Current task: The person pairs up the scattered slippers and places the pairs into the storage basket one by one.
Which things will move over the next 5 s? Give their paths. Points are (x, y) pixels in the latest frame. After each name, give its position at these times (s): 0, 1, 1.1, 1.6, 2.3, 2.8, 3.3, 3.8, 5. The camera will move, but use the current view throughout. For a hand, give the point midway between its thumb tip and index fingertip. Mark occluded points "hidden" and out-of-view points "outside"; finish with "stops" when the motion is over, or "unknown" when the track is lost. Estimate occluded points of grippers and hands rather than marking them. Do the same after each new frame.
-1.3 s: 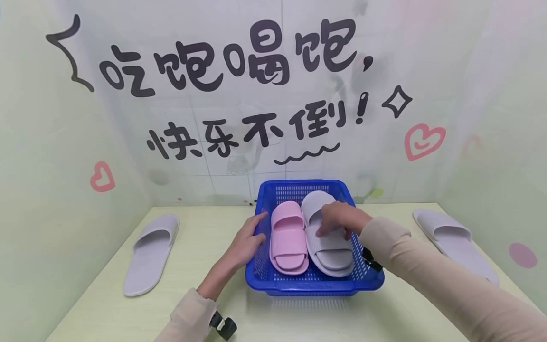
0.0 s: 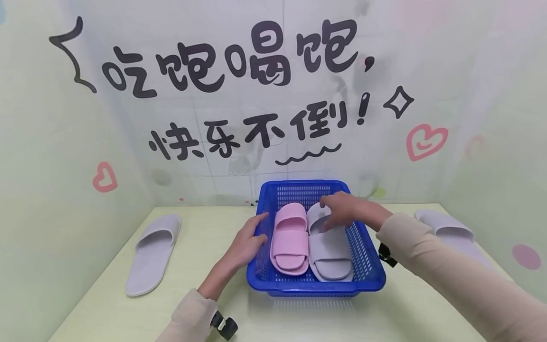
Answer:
light gray slipper: (154, 255) (156, 257) (156, 257) (168, 262) (173, 262) (175, 260) (185, 240) (207, 216) (260, 209)
light gray slipper: (457, 237) (462, 249) (462, 250) (447, 261) (435, 263) (435, 264) (426, 232) (393, 210) (363, 211)
left hand: (259, 223) (161, 228) (160, 232) (161, 240) (163, 249) (162, 248) (171, 242) (193, 221) (237, 213)
right hand: (313, 217) (417, 222) (421, 228) (432, 236) (442, 249) (434, 253) (423, 232) (395, 214) (367, 211)

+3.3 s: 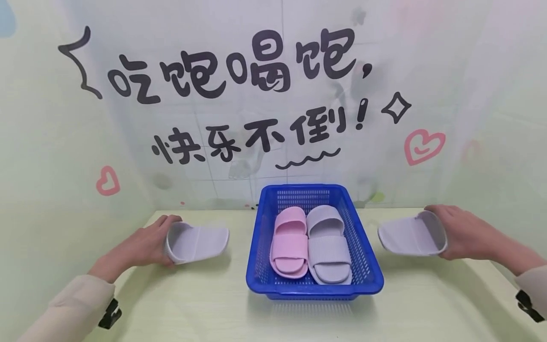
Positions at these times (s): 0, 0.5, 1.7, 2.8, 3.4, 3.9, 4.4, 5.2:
light gray slipper: (186, 242) (208, 218) (259, 212) (264, 216) (266, 218) stops
light gray slipper: (423, 235) (389, 214) (359, 214) (358, 213) (356, 217) stops
left hand: (172, 244) (194, 223) (237, 216) (242, 219) (243, 221) stops
right hand: (421, 235) (392, 217) (365, 215) (365, 215) (360, 219) stops

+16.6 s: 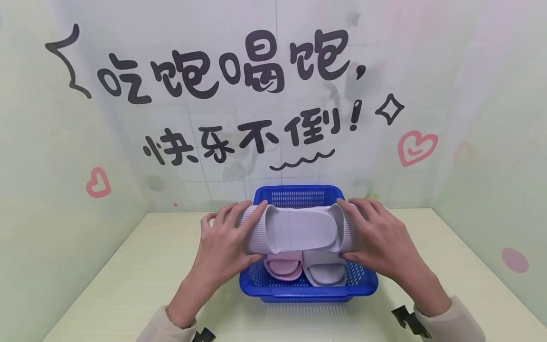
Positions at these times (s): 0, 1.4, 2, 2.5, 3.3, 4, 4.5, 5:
right hand: (331, 230) (328, 232) (327, 233) (326, 233) (323, 235) (324, 235) (320, 237) (326, 245)

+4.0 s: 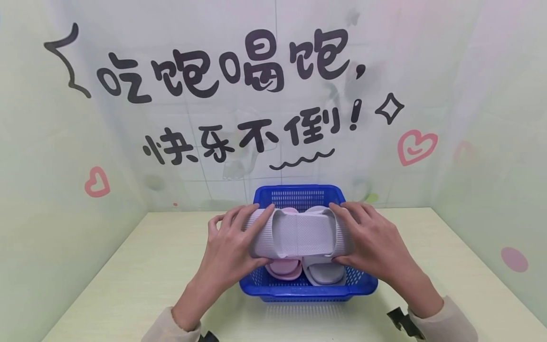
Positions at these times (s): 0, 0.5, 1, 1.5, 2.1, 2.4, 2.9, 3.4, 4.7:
light gray slipper: (337, 232) (336, 233) (336, 234) (332, 232) (331, 232) (331, 232) (330, 232) (329, 232) (325, 234)

